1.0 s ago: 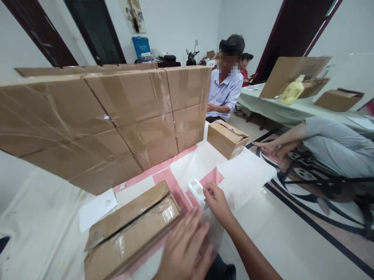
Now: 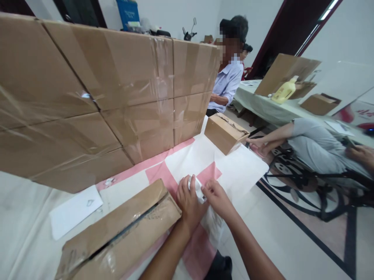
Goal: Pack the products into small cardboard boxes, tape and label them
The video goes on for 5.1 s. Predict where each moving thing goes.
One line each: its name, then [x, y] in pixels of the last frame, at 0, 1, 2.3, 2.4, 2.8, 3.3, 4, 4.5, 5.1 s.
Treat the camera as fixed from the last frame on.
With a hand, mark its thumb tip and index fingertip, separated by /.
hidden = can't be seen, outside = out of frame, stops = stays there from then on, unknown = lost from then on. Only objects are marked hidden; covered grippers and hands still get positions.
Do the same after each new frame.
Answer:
long taped cardboard box: [120, 236] [120, 236] [120, 236] [120, 236] [120, 236] [120, 236] [130, 229] [131, 225] [135, 223]
strip of clear tape: hidden hidden [208, 200] [209, 201] [210, 206] [190, 246] [80, 258] [96, 240] [90, 241]
left hand: [205, 191]/[193, 177] [202, 191]/[193, 177] [204, 193]/[193, 176] [204, 192]/[193, 176] [210, 208]/[203, 186] [182, 268]/[186, 274] outside [107, 256]/[97, 255] [111, 234]/[115, 207]
right hand: [202, 186]/[207, 194] [204, 194]/[213, 205] [205, 195]/[212, 203] [206, 195]/[213, 203] [220, 201]/[214, 211] [198, 229]/[193, 228] [160, 214]/[152, 209] [161, 216]/[154, 208] [162, 216]/[155, 208]

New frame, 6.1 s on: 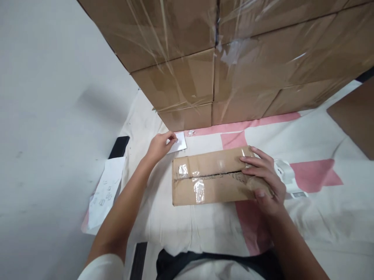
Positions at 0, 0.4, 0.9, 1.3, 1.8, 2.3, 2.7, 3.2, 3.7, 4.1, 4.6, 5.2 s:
small blue-bordered white label: [176, 140] [149, 164] [131, 234] [137, 233] [143, 231] [145, 225] [146, 227] [149, 224] [150, 226] [152, 223] [153, 224] [152, 227]
left hand: [175, 140]/[176, 141] [146, 164]/[136, 156] [116, 242]/[102, 232] [128, 244]/[108, 231] [135, 237]/[117, 223] [133, 244]/[117, 237] [138, 243]/[136, 244] [138, 239]/[139, 241] [138, 235]/[145, 236] [143, 235]/[145, 236] [143, 239]/[146, 238] [142, 239]/[144, 239]
right hand: [253, 188]/[243, 173] [240, 220]/[248, 216] [132, 246]/[133, 254] [132, 246]/[137, 251] [137, 239]/[145, 246] [143, 234]/[144, 241] [140, 236]/[146, 242] [143, 230]/[148, 214] [144, 234]/[146, 233] [145, 228]/[150, 235] [145, 238]/[150, 237] [152, 235]/[151, 242]

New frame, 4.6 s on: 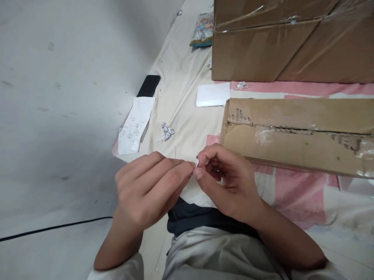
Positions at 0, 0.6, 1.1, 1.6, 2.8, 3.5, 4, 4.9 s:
small blue-bordered white label: [196, 163] [195, 166] [195, 165] [198, 165] [195, 159] [201, 159] [199, 159] [219, 189]
left hand: [183, 174]/[192, 172] [182, 173]/[190, 172] [182, 171]/[191, 171] [185, 172]/[193, 173] [184, 163]/[195, 166] [191, 164]/[198, 169] [190, 159]/[192, 168] [209, 185]/[214, 193]
right hand: [193, 172]/[199, 172] [199, 172]/[203, 177] [197, 171]/[200, 173] [200, 171]/[205, 175] [204, 168]/[208, 170] [205, 166]/[210, 172] [204, 166]/[211, 172] [225, 195]/[225, 192]

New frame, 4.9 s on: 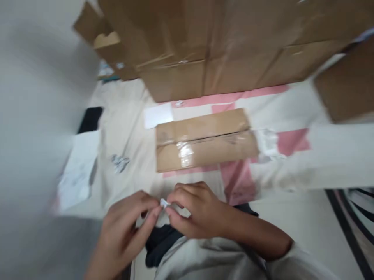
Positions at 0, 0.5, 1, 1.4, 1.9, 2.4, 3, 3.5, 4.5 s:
long taped cardboard box: [205, 141] [218, 139] [209, 145] [207, 145] [204, 148] [203, 149] [206, 150] [201, 154] [205, 155]
small blue-bordered white label: [164, 204] [278, 155] [251, 146] [248, 137] [238, 141] [238, 143] [236, 140] [235, 140] [238, 137]
left hand: [156, 203]/[160, 210] [194, 156]/[198, 136] [183, 146]/[192, 119] [184, 147]/[193, 119] [181, 148]/[190, 119] [182, 146]/[188, 119] [188, 145]/[192, 118] [178, 151]/[187, 119] [181, 151]/[191, 119]
right hand: [169, 208]/[170, 205] [276, 154]/[274, 164] [253, 144]/[251, 154] [241, 151]/[249, 141] [238, 153]/[243, 143] [243, 153]/[247, 144] [243, 153]/[249, 140] [240, 153]/[249, 138] [242, 152]/[253, 135]

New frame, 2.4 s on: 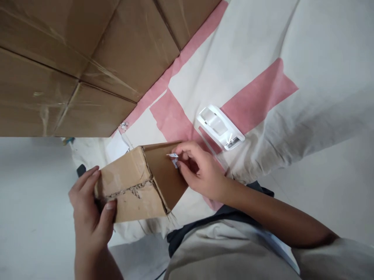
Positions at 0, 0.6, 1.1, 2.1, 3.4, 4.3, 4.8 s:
long taped cardboard box: [139, 184] [139, 186] [139, 191] [139, 192] [138, 191] [126, 205] [114, 211]
small blue-bordered white label: [172, 155] [169, 152] [171, 148] [171, 144] [178, 155] [137, 120] [93, 81]
left hand: [113, 197]/[97, 171] [113, 196]/[100, 168] [114, 201]/[97, 172] [116, 201]/[98, 171] [117, 202]/[98, 171] [119, 195]/[105, 177] [114, 200]/[106, 177]
right hand: [182, 164]/[175, 156] [183, 163]/[171, 153] [182, 164]/[172, 149] [182, 163]/[167, 148] [183, 164]/[168, 161] [192, 186]/[187, 181] [121, 145]/[99, 95]

